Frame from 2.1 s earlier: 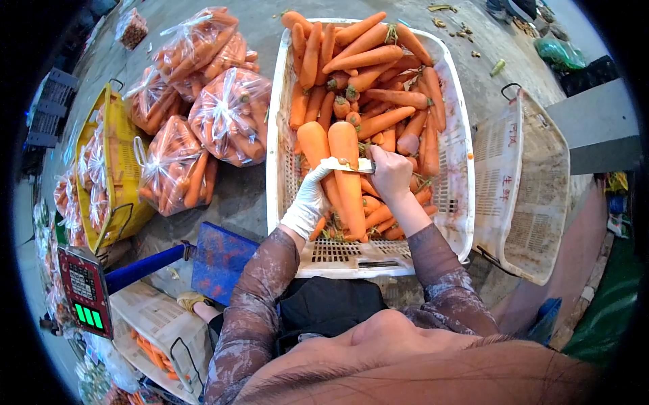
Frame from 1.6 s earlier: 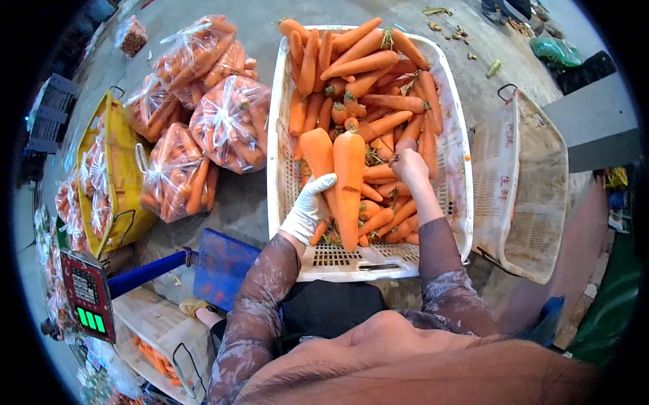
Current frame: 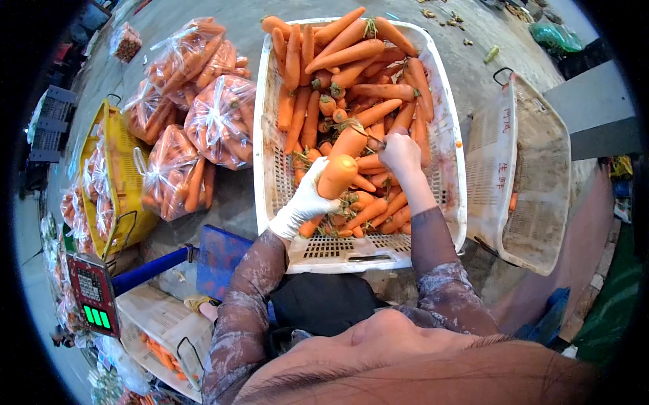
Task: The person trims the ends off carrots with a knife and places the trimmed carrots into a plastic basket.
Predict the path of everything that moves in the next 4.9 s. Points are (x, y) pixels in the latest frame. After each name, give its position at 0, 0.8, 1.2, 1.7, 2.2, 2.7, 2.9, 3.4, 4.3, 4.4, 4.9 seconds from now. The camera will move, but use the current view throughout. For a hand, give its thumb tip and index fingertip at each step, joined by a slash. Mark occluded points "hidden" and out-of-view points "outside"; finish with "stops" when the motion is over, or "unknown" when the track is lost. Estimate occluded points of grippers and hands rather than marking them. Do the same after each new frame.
knife: (369, 137) (395, 91) (405, 72) (406, 96) (406, 130) (422, 125) (390, 147) (368, 148) (361, 159) (352, 167) (339, 170)
pair of large carrots: (341, 165) (152, 348) hidden hidden hidden hidden hidden hidden hidden hidden hidden
thick blemished carrot: (383, 91) (383, 91) (383, 91) (353, 143) (347, 153) (350, 157) (326, 153) (329, 147) (315, 151) (313, 152) (339, 156)
left hand: (344, 202)/(344, 164) (159, 345)/(151, 344) (244, 222)/(247, 212) (332, 157)/(335, 147) (347, 178)/(344, 137) (277, 148)/(345, 143) (311, 150)/(324, 138) (321, 157)/(310, 139) (298, 137)/(321, 134) (301, 139)/(327, 141) (325, 153)/(339, 143)
right hand: (388, 146)/(393, 150) (384, 153)/(390, 148) (402, 92)/(400, 81) (389, 160)/(389, 133) (392, 142)/(384, 139) (395, 170)/(393, 133) (369, 175)/(364, 153) (368, 156)/(367, 150) (369, 151)/(371, 148) (365, 156)/(366, 153) (364, 161)/(366, 161)

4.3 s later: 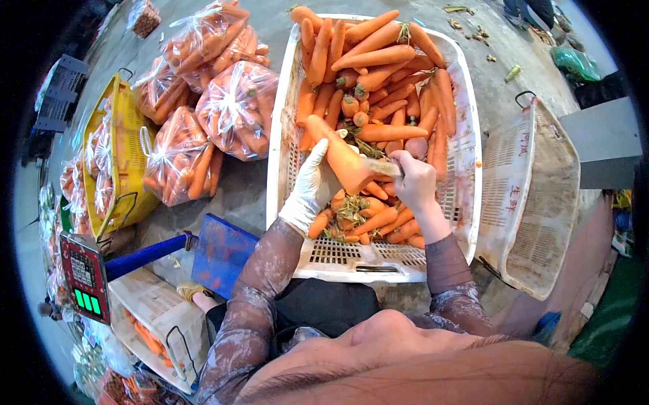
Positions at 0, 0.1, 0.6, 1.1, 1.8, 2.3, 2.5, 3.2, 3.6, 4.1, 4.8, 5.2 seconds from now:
knife: (383, 168) (374, 176) (358, 176) (390, 156) (391, 149) (510, 197) (481, 172) (400, 120) (386, 143) (376, 175) (414, 125) (402, 137)
thick blemished carrot: (340, 155) (338, 156) (361, 163) (356, 165) (349, 161) (556, 188) (561, 248) hidden hidden hidden hidden hidden
pair of carrots: (376, 67) (376, 67) (376, 67) (376, 67) (376, 67) (376, 67) (376, 67) (386, 97) (357, 171) (324, 159) (338, 180) (285, 196)
left hand: (323, 137)/(345, 137) (325, 140)/(350, 145) (347, 157)/(362, 148) (343, 155)/(366, 163) (336, 148)/(361, 151) (326, 145)/(349, 155) (330, 147)/(353, 157) (321, 144)/(331, 145) (366, 176)/(373, 162) (308, 149)/(341, 145) (320, 162)/(355, 158) (302, 228)/(284, 176)
right hand: (393, 161)/(395, 158) (389, 166)/(391, 163) (385, 171)/(387, 171) (400, 160)/(400, 158) (377, 169)/(381, 170) (528, 192)/(524, 177) (471, 134)/(454, 125) (404, 87)/(394, 97) (371, 176)/(382, 158) (387, 172)/(391, 168) (418, 141)/(424, 141) (407, 151)/(412, 150)

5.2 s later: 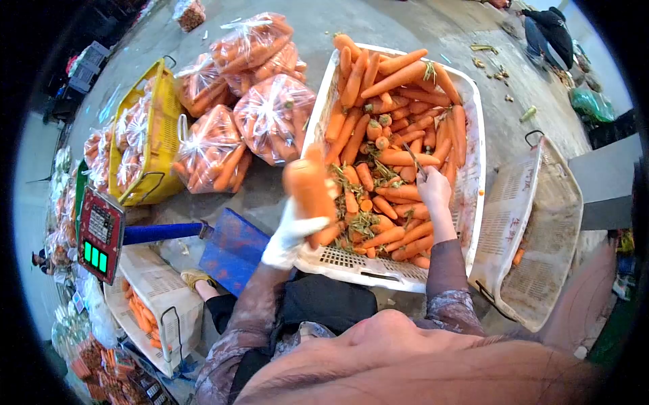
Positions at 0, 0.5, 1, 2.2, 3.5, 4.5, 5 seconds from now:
knife: (416, 162) (409, 141) (402, 90) (387, 100) hidden (413, 182) (406, 170)
pair of carrots: (312, 192) (124, 309) hidden hidden hidden hidden hidden
long tapered carrot: (396, 79) (396, 79) (396, 85) (363, 118) (558, 282) hidden hidden
long carrot: hidden hidden hidden hidden (396, 144) (381, 165) (387, 186)
left hand: (323, 220)/(313, 177) (119, 288)/(129, 271) (237, 197)/(251, 194) (337, 138)/(344, 135) (351, 154)/(344, 147) (382, 184)/(384, 165) (388, 205)/(397, 189)
right hand: (419, 174)/(423, 175) (394, 147)/(400, 152) (381, 95)/(389, 107) (374, 125)/(383, 132) (471, 166)/(461, 167) (408, 179)/(418, 187) (422, 183)/(425, 188)

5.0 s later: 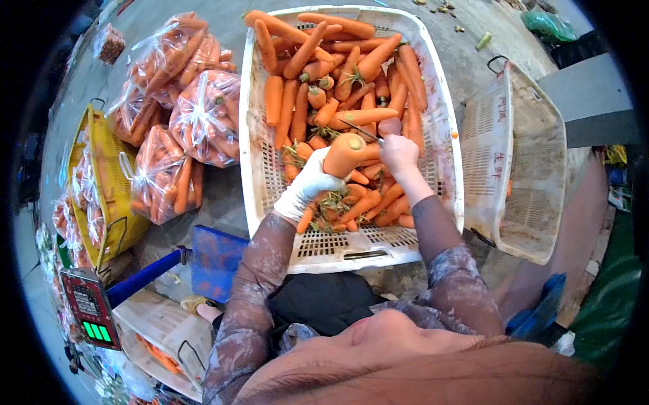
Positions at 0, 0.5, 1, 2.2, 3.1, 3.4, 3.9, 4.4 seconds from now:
knife: (362, 131) (351, 123) (369, 143) (419, 119) (398, 143) (373, 144) (357, 168) (371, 157)
long carrot: (343, 158) (305, 153) (314, 164) (322, 169) (301, 184) (224, 273) (221, 311) (147, 386)
thick tapered carrot: (365, 116) (351, 133) (335, 152) (352, 163) (336, 178) (235, 255) (233, 298) (151, 367)
left hand: (348, 180)/(355, 158) (299, 138)/(317, 130) (306, 142)/(331, 135) (317, 145)/(365, 150) (304, 192)/(334, 159) (205, 266)/(235, 222) (204, 308)/(212, 292) (128, 370)/(122, 356)
right hand: (384, 140)/(389, 145) (373, 137)/(376, 127) (359, 174)/(366, 168) (415, 133)/(419, 134) (400, 147)/(404, 146) (384, 155)/(388, 151) (364, 170)/(370, 164) (373, 163)/(383, 158)

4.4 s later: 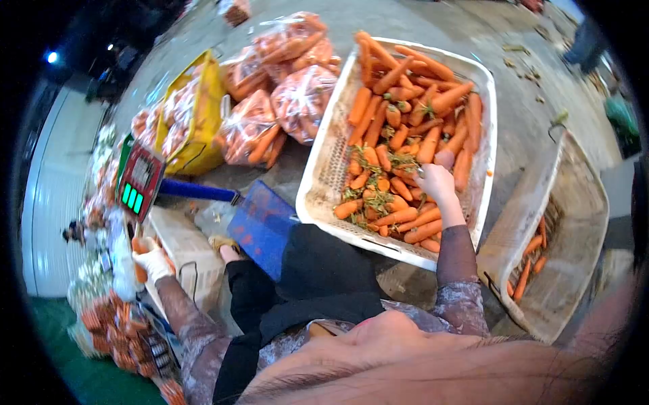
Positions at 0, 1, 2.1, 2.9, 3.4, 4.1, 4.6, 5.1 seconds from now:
knife: (416, 170) (399, 104) (420, 151) (422, 150) (391, 141) (396, 158) (378, 163) (374, 166)
large carrot: hidden (392, 115) (372, 136) (366, 143) (362, 139) (378, 151) stops
slim carrot with green stub: hidden hidden (390, 138) (389, 144) (381, 135) (543, 225) hidden hidden
left hand: (135, 242)/(138, 230) (357, 128)/(359, 127) (374, 152)/(385, 148) (371, 141)/(387, 143) (371, 138)/(383, 134) (371, 134)/(386, 146) stops
right hand: (415, 174)/(426, 176) (389, 116)/(399, 102) (429, 152)/(435, 164) (425, 165)/(431, 175) (378, 163)/(379, 167) (417, 159)/(422, 163) (397, 165)/(403, 170) (394, 171)/(396, 172)

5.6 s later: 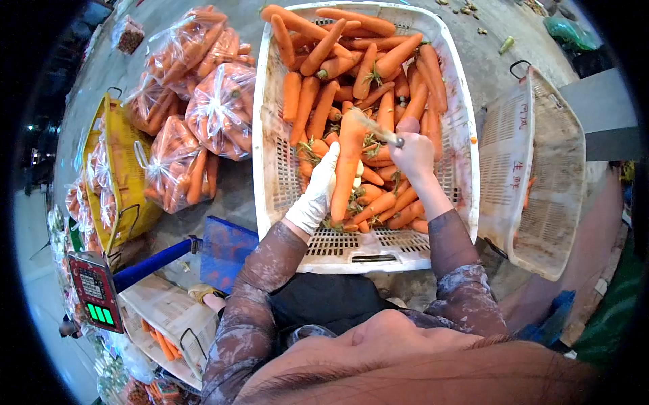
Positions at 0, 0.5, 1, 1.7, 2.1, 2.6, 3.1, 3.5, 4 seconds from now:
knife: (377, 129) (346, 160) (380, 124) (391, 54) (390, 51) (390, 138) (383, 121) (379, 110) (327, 162)
large carrot: (347, 164) (344, 160) (352, 149) (310, 151) (304, 144) (313, 138) (313, 156) (280, 165) (234, 285)
thick carrot with green stem: (398, 57) (398, 57) (398, 57) (397, 52) (377, 76) (338, 117) (350, 142) (289, 136) (239, 272)
left hand: (336, 142)/(362, 153) (329, 144)/(352, 151) (352, 146)/(352, 137) (321, 144)/(329, 136) (312, 139)/(319, 123) (330, 160)/(330, 138) (340, 179)/(341, 134) (265, 155)/(314, 128) (208, 282)/(248, 242)
right hand: (395, 140)/(397, 142) (371, 158)/(371, 156) (392, 144)/(394, 143) (379, 63)/(400, 72) (378, 65)/(381, 77) (376, 140)/(389, 144) (398, 137)/(404, 139) (373, 136)/(383, 145) (332, 191)/(338, 195)

